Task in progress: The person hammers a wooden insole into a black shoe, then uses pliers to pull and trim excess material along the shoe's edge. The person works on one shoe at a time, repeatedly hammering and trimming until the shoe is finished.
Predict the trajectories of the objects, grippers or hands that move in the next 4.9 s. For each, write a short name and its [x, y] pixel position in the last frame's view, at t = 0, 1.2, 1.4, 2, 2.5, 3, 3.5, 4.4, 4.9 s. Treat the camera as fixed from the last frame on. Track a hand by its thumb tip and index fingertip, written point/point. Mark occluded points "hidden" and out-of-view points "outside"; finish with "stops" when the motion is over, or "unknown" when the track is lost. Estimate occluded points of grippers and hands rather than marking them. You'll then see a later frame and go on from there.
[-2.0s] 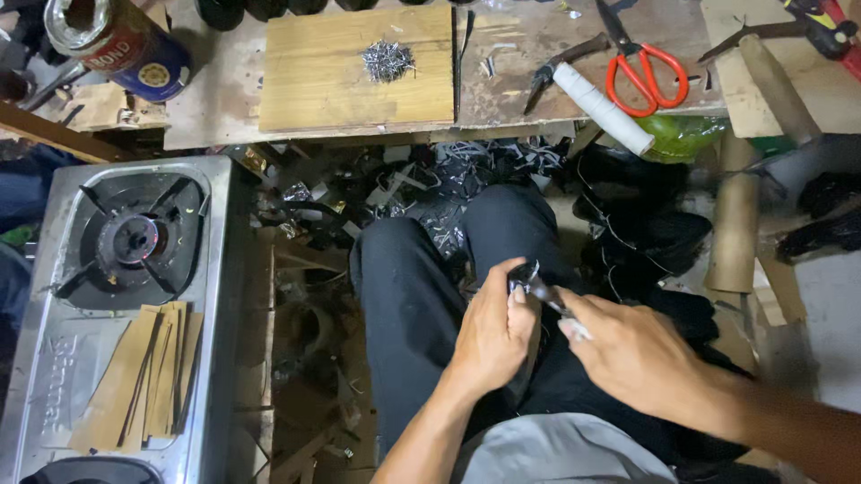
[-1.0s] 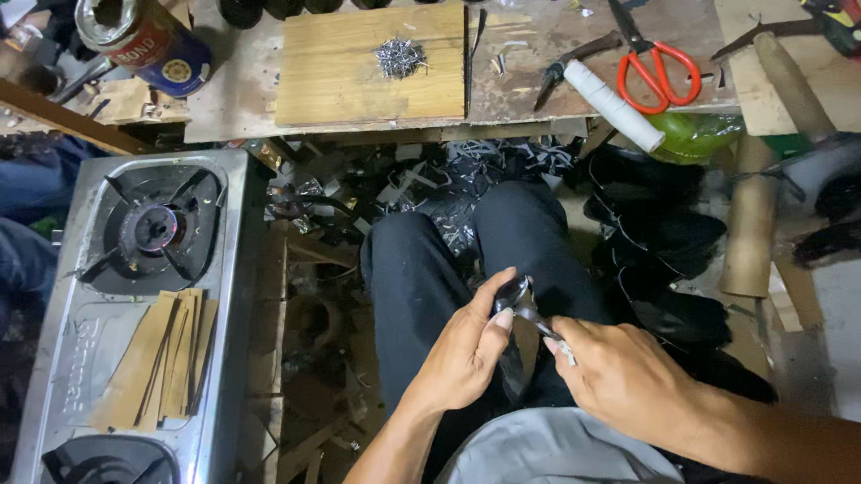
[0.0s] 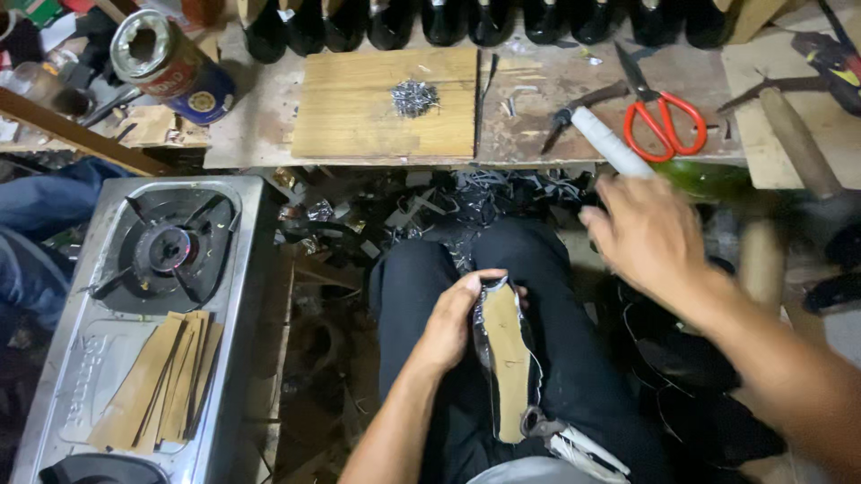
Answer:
pliers with white-wrapped handles: [570, 444] [570, 444] [570, 444] [570, 444] [570, 444] [570, 444] [570, 444] [565, 446] [580, 364]
hammer with white-wrapped handle: [601, 137] [546, 308] [629, 363] [546, 314] [619, 371] [737, 376] [628, 134] [619, 139] [619, 139]
left hand: [474, 283]/[503, 275] [450, 269]/[510, 271] [450, 268]/[514, 272] [448, 268]/[515, 268] [443, 265]/[512, 264] [446, 267]/[512, 265] [497, 292]/[510, 277] [479, 319]/[477, 285] [519, 349]/[509, 302]
right hand: [584, 224]/[600, 192] [549, 341]/[560, 324] [582, 371]/[578, 351] [549, 351]/[548, 323] [577, 367]/[572, 351] [673, 361]/[637, 370] [615, 169]/[637, 122] [574, 433]/[558, 411] [581, 389]/[548, 363]

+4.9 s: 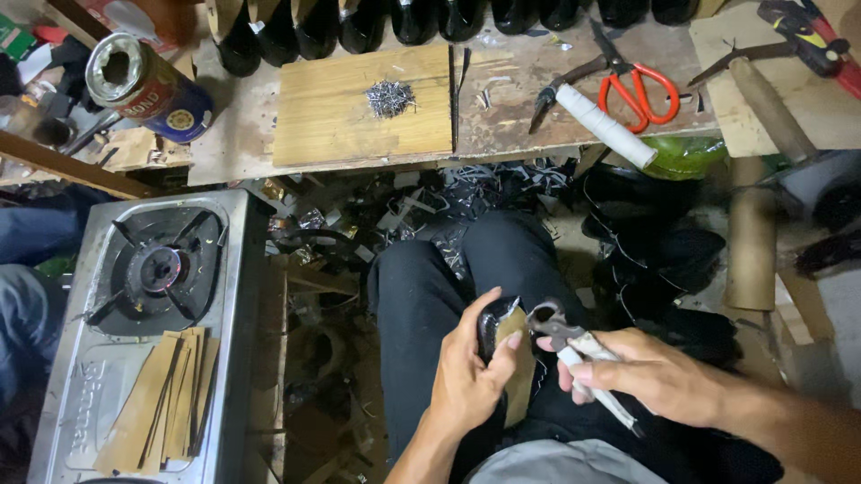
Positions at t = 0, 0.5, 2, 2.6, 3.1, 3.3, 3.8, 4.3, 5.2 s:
black shoe with tan insole: [514, 356] [530, 351] [453, 310] [479, 325] [467, 315] [469, 311] [478, 324] [474, 317] [472, 324]
pliers with white-wrapped handles: [576, 347] [591, 338] [470, 334] [526, 351] [489, 334] [491, 339] [509, 346] [492, 353] [498, 370]
left hand: [515, 338]/[501, 292] [538, 349]/[519, 297] [418, 315]/[431, 274] [475, 346]/[459, 292] [452, 344]/[452, 283] [447, 330]/[455, 285] [474, 353]/[461, 300] [447, 338]/[453, 293] [451, 347]/[451, 302]
right hand: [580, 371]/[546, 349] [614, 360]/[603, 358] [506, 335]/[472, 290] [549, 364]/[533, 357] [534, 341]/[486, 299] [523, 351]/[487, 303] [557, 360]/[501, 332] [523, 365]/[493, 317] [519, 379]/[492, 338]

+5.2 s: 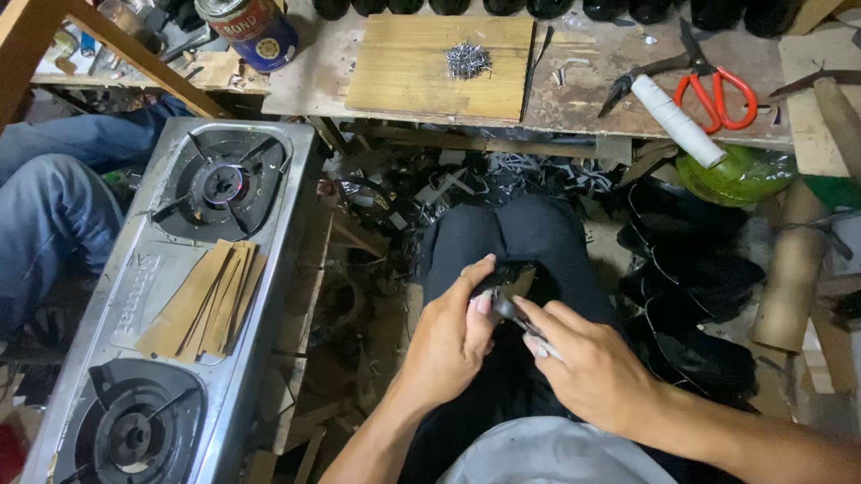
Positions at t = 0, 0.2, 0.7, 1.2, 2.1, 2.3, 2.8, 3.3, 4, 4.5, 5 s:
black shoe with tan insole: [507, 285] [508, 293] [493, 292] [495, 295] [451, 275] [456, 278] [464, 265] [477, 261] [468, 270] [474, 275] [511, 282]
pliers with white-wrapped handles: [527, 328] [546, 330] [540, 343] [522, 334] [456, 254] [446, 248] [465, 245] [488, 203] [474, 229] [528, 282] [558, 302]
left hand: [484, 302]/[490, 262] [498, 317]/[494, 271] [472, 313]/[482, 265] [468, 318]/[479, 272] [434, 254]/[457, 255] [437, 246]/[466, 266] [440, 247]/[459, 232] [440, 245]/[456, 232] [449, 251]/[465, 242] [452, 267]/[466, 240] [504, 306]/[497, 252]
right hand: [540, 347]/[521, 306] [559, 362]/[523, 312] [537, 359]/[522, 352] [536, 353]/[507, 356] [475, 257]/[455, 216] [470, 247]/[453, 208] [484, 249]/[461, 209] [479, 223]/[473, 181] [476, 237]/[466, 202] [526, 294]/[510, 301] [583, 324]/[575, 329]

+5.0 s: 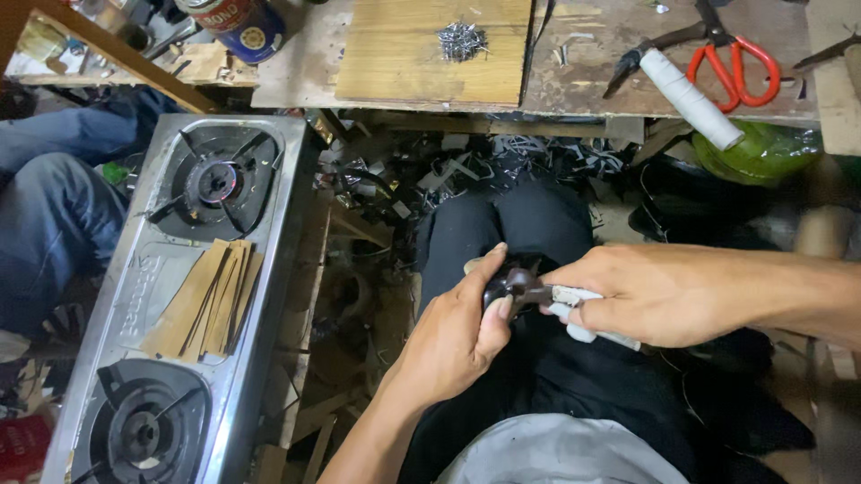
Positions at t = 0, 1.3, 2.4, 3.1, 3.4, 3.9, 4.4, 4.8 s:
pliers with white-wrapped handles: [560, 298] [524, 311] [535, 312] [515, 315] [529, 330] [527, 322] [519, 327] [527, 343]
left hand: [503, 304]/[495, 247] [476, 284]/[479, 252] [478, 302]/[482, 269] [469, 298]/[481, 263] [473, 308]/[478, 275] [475, 312]/[481, 278] [474, 306]/[478, 280] [479, 326]/[477, 292]
right hand: [585, 322]/[577, 326] [545, 333]/[517, 278] [541, 332]/[508, 296] [538, 336]/[516, 286] [536, 354]/[507, 313] [535, 342]/[503, 296] [542, 350]/[522, 301] [538, 367]/[516, 344]

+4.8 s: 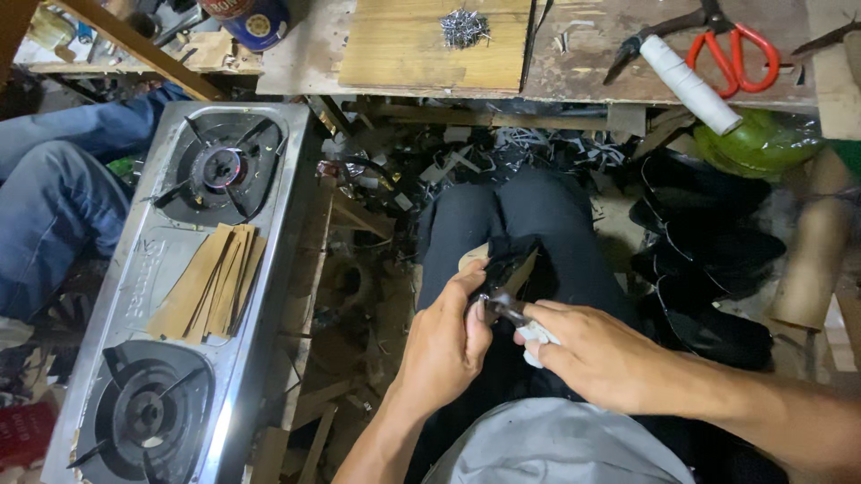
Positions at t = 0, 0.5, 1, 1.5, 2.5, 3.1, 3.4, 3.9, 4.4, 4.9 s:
black shoe with tan insole: [503, 276] [498, 281] [503, 287] [499, 282] [498, 283] [490, 283] [487, 279] [498, 302] [520, 285] [520, 293]
pliers with white-wrapped handles: [525, 327] [513, 337] [535, 336] [519, 335] [516, 342] [486, 319] [499, 308] [532, 369] stops
hammer with white-wrapped handle: [681, 77] [681, 77] [681, 77] [681, 77] [681, 77] [681, 77] [681, 77] [681, 77] [673, 65] [583, 261]
left hand: [477, 309]/[476, 275] [471, 304]/[471, 277] [481, 328]/[476, 295] [473, 315]/[472, 293] [469, 315]/[464, 302] [436, 299]/[448, 289] [434, 290]/[450, 283] [453, 232]/[486, 247] [505, 167]/[544, 198] [499, 186]/[536, 213]
right hand: [536, 349]/[514, 327] [516, 351]/[501, 310] [533, 359]/[531, 367] [523, 352]/[531, 349] [515, 360]/[525, 366] [493, 335]/[495, 326] [493, 331]/[504, 327] [579, 244]/[587, 221] [650, 65]/[669, 26] [601, 284]/[602, 258]

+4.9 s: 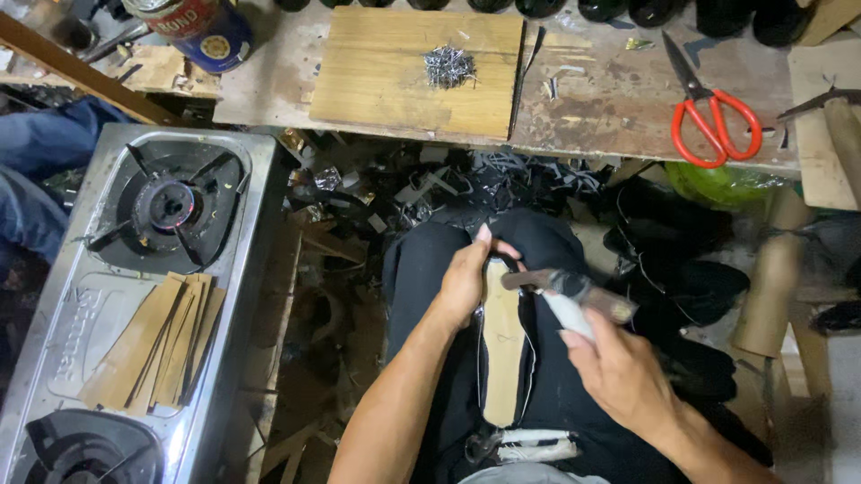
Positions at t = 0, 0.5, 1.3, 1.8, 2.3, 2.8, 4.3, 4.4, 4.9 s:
black shoe with tan insole: [503, 339] [504, 342] [508, 345] [508, 342] [505, 344] [513, 338] [473, 350] [469, 350] [469, 336]
pliers with white-wrapped handles: [522, 445] [522, 445] [522, 445] [522, 445] [522, 445] [522, 445] [522, 445] [522, 445] [551, 436]
hammer with white-wrapped handle: [569, 312] [588, 321] [602, 297] [714, 310] [579, 297] [650, 343] [619, 123] [625, 120] [638, 138]
left hand: [482, 226]/[519, 253] [484, 230]/[521, 258] [488, 234]/[523, 263] [488, 231]/[520, 258] [486, 230]/[519, 258] [493, 225]/[528, 251] [416, 277]/[464, 283] [412, 279]/[459, 284] [411, 266]/[446, 262]
right hand: [586, 335]/[587, 305] [597, 349]/[595, 325] [610, 325]/[601, 302] [639, 309]/[627, 292] [577, 321]/[584, 292] [600, 348]/[612, 330] [613, 146]/[619, 101] [611, 148]/[613, 108] [565, 433]/[557, 423]

